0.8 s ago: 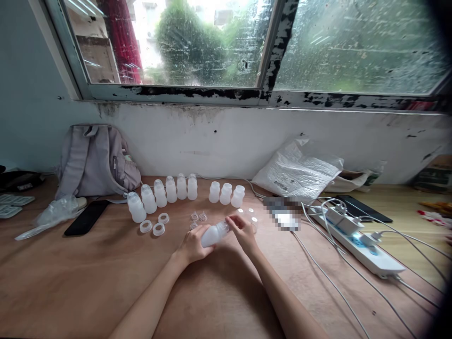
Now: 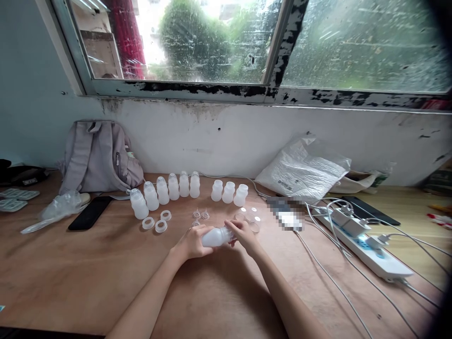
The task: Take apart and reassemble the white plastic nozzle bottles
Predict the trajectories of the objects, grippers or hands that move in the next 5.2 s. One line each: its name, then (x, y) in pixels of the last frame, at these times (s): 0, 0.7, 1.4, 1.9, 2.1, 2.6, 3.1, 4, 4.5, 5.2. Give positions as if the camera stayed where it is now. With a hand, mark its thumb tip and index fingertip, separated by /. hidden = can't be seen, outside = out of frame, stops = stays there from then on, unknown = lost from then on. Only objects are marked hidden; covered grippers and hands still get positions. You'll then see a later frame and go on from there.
white plastic nozzle bottle: (215, 237) (218, 244) (218, 232) (217, 228) (217, 227) (214, 201) (206, 187) stops
clear plastic cap: (230, 234) (238, 240) (234, 226) (220, 216) (219, 216) (215, 185) (207, 176) stops
white screw ring: (161, 226) (161, 226) (161, 226) (161, 226) (161, 226) hidden hidden hidden (200, 217) (203, 219)
clear silicone nozzle: (196, 223) (196, 223) (196, 223) (196, 223) (196, 223) (196, 223) (196, 223) (196, 223) (213, 218) (206, 221)
left hand: (215, 250)/(218, 230) (217, 256)/(222, 238) (219, 242)/(218, 226) (216, 234)/(214, 221) (218, 236)/(212, 217) (217, 190)/(214, 183) (210, 178)/(207, 175) (167, 228)/(165, 229) (196, 212)/(200, 213) (202, 220)/(202, 211)
right hand: (225, 221)/(226, 232) (230, 218)/(227, 233) (237, 211)/(229, 221) (231, 217)/(224, 217) (232, 218)/(225, 220) (236, 215)/(232, 219) (233, 215)/(230, 220) (210, 228)/(208, 225) (213, 221)/(214, 215) (211, 230)/(207, 212)

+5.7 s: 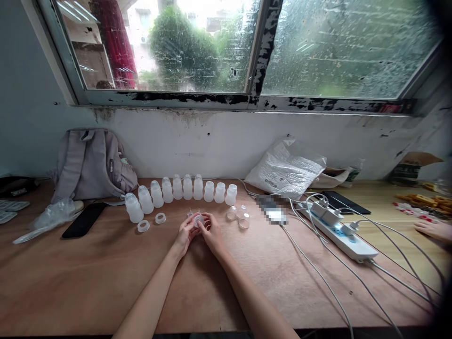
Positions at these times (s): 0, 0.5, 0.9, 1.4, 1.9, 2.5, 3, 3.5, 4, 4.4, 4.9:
left hand: (196, 219)/(199, 213) (200, 223)/(200, 219) (197, 222)/(199, 220) (197, 223)/(196, 224) (195, 222)/(196, 221) (196, 226)/(197, 220) (195, 227)/(197, 221) (196, 227)/(198, 221) (197, 226)/(198, 219) (199, 231)/(203, 221) (199, 230)/(203, 221)
right hand: (201, 222)/(201, 215) (203, 222)/(205, 223) (200, 221)/(198, 221) (200, 222)/(198, 224) (200, 223)/(199, 219) (199, 226)/(199, 221) (199, 226)/(199, 223) (200, 227)/(199, 223) (201, 226)/(200, 222) (204, 224)/(205, 224) (205, 224)/(206, 224)

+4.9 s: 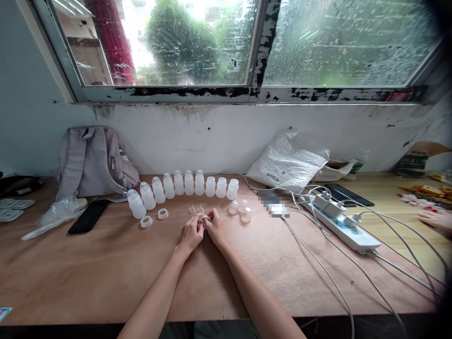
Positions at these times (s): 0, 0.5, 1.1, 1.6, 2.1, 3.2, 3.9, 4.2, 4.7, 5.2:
white screw ring: (204, 218) (201, 218) (197, 218) (187, 216) (187, 215) (194, 216) stops
clear silicone nozzle: (204, 218) (201, 217) (197, 216) (187, 213) (186, 212) (191, 213) (189, 214) stops
white plastic nozzle bottle: (210, 186) (210, 186) (210, 186) (208, 187) (210, 210) (207, 218) stops
left hand: (201, 224)/(205, 215) (199, 220)/(202, 217) (195, 213)/(197, 211) (184, 212)/(186, 207) (185, 212)/(185, 208) (196, 212)/(190, 214) (193, 212)/(191, 211) stops
right hand: (206, 218)/(208, 218) (202, 217)/(202, 217) (201, 218)/(200, 214) (211, 185)/(212, 178) (211, 197)/(212, 197) (214, 224)/(207, 211) (213, 215)/(211, 217) (214, 219)/(215, 206) stops

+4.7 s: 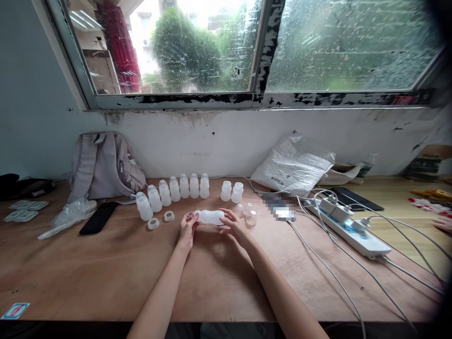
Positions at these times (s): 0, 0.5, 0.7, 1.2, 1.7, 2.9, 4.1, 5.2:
white screw ring: (198, 217) (198, 216) (199, 217) (198, 217) (194, 218) (196, 208) (220, 215) (222, 220)
clear silicone nozzle: (194, 216) (193, 214) (195, 214) (193, 215) (192, 213) (194, 201) (225, 211) (227, 217)
white plastic nozzle bottle: (212, 218) (212, 220) (214, 224) (212, 221) (205, 227) (199, 222) (213, 221) (214, 224)
clear plastic cap: (251, 218) (251, 218) (251, 218) (251, 218) (251, 218) hidden (227, 211) (228, 217)
left hand: (198, 214)/(194, 213) (199, 214)/(195, 211) (200, 215)/(198, 211) (198, 214)/(196, 212) (194, 211)/(198, 213) (206, 218)/(203, 215) (213, 227)/(212, 213) (215, 232)/(211, 220)
right hand: (221, 216)/(220, 210) (219, 219)/(219, 211) (223, 212)/(219, 221) (218, 217)/(217, 219) (207, 237)/(206, 220) (240, 212)/(241, 206) (233, 209)/(233, 205) (229, 212)/(229, 210)

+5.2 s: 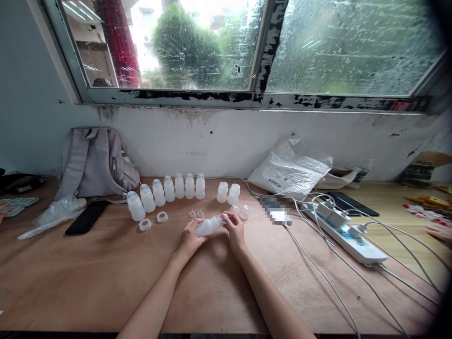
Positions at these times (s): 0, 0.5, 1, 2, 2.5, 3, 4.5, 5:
white screw ring: (217, 222) (216, 223) (214, 223) (220, 206) (214, 184) (211, 182) stops
clear silicone nozzle: (222, 219) (221, 221) (219, 221) (225, 204) hidden hidden (211, 177) (211, 177)
white plastic nozzle bottle: (208, 227) (207, 227) (206, 228) (206, 209) (210, 190) stops
clear plastic cap: (222, 219) (222, 221) (220, 221) (225, 204) (215, 179) (212, 177) stops
white screw ring: (162, 217) (162, 217) (162, 217) (162, 217) (162, 217) (162, 216) (195, 219) (194, 219)
left hand: (209, 235)/(205, 222) (208, 234)/(205, 223) (208, 234)/(206, 222) (190, 218)/(191, 213) (181, 219)/(181, 212) (176, 220)/(170, 211) (195, 216)/(197, 213) (194, 217)/(197, 213)
right hand: (224, 215)/(224, 213) (224, 215)/(223, 213) (222, 218)/(222, 215) (226, 203)/(228, 199) (214, 181)/(212, 177) (211, 179)/(210, 175) (200, 224)/(196, 220) (199, 222)/(197, 217)

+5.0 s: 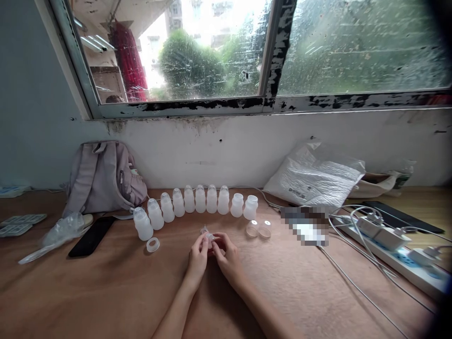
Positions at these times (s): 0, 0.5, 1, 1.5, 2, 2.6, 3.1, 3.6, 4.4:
left hand: (208, 237)/(210, 232) (214, 241)/(218, 236) (210, 240)/(217, 240) (211, 244)/(215, 238) (210, 243)/(212, 245) (209, 243)/(212, 245) (208, 244)/(210, 244) (208, 248)/(210, 243) (210, 245)/(214, 242)
right hand: (214, 243)/(212, 238) (216, 241)/(216, 241) (215, 243)/(218, 246) (214, 242)/(215, 242) (213, 242)/(213, 245) (212, 241)/(211, 245) (212, 242)/(210, 244) (213, 246)/(210, 244) (214, 243)/(215, 248)

